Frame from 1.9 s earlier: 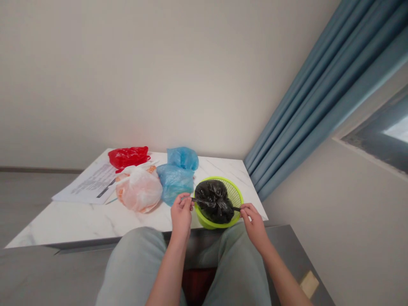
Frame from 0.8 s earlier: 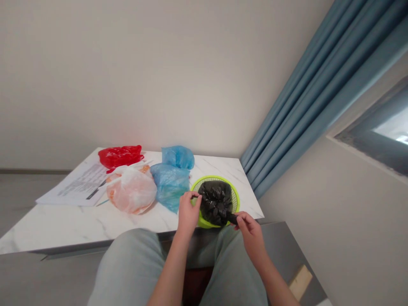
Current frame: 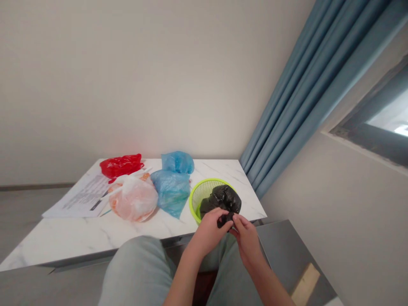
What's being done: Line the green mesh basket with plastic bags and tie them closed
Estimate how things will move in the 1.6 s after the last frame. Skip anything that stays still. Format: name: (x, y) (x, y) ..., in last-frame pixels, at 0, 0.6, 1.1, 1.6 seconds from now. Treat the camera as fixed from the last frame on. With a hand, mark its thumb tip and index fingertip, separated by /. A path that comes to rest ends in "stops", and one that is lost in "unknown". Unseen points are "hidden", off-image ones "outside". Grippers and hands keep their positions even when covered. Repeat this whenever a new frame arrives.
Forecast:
black plastic bag: (222, 203) (142, 174) hidden hidden
left hand: (231, 220)/(234, 218) (74, 186)/(67, 174) unknown
right hand: (234, 217)/(229, 215) (239, 243)/(233, 246) (234, 252)/(230, 259) (232, 254)/(228, 260)

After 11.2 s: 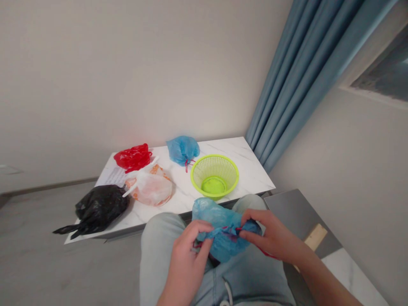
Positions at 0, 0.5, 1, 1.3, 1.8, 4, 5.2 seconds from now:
blue plastic bag with red drawstring: (221, 229) (221, 229) (220, 231) (216, 230) (214, 230) (237, 213) (210, 194)
left hand: (210, 236)/(213, 235) (212, 251)/(214, 244) (201, 232)/(202, 233) (196, 231)/(201, 220) (201, 222)/(199, 223) (169, 243)/(174, 233) (190, 207)/(197, 196)
right hand: (241, 235)/(243, 230) (248, 230)/(252, 227) (243, 223)/(242, 228) (235, 253)/(244, 253) (235, 257)/(232, 239) (291, 171)/(271, 171) (222, 183)/(220, 183)

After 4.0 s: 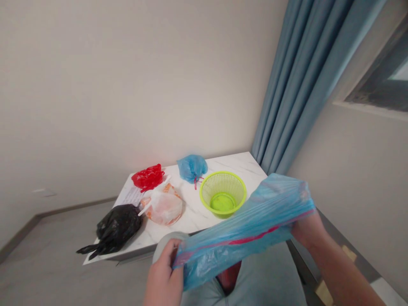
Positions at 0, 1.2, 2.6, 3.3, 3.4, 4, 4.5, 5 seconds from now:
blue plastic bag with red drawstring: (245, 229) (219, 211) (222, 192) stops
left hand: (182, 261)/(186, 251) (201, 225)/(207, 214) (199, 176)/(200, 181) (202, 174)/(203, 176) (202, 174)/(203, 176) (209, 179)/(207, 181) (200, 185)/(201, 184) (198, 201)/(204, 197)
right hand: (293, 186)/(275, 186) (230, 199)/(228, 199) (239, 173)/(238, 175) (233, 171)/(231, 173) (231, 173)/(230, 175) unknown

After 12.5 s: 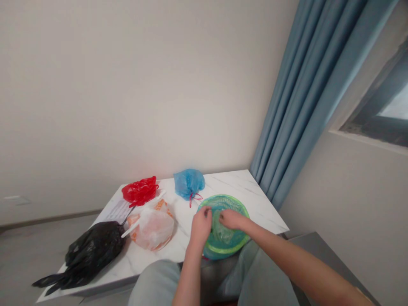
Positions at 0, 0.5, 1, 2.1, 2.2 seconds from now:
left hand: (210, 214)/(212, 213) (193, 233)/(197, 239) (202, 236)/(206, 237) (208, 235)/(207, 234) (208, 234)/(207, 233)
right hand: (220, 219)/(223, 220) (255, 237)/(250, 239) (250, 236)/(246, 239) unknown

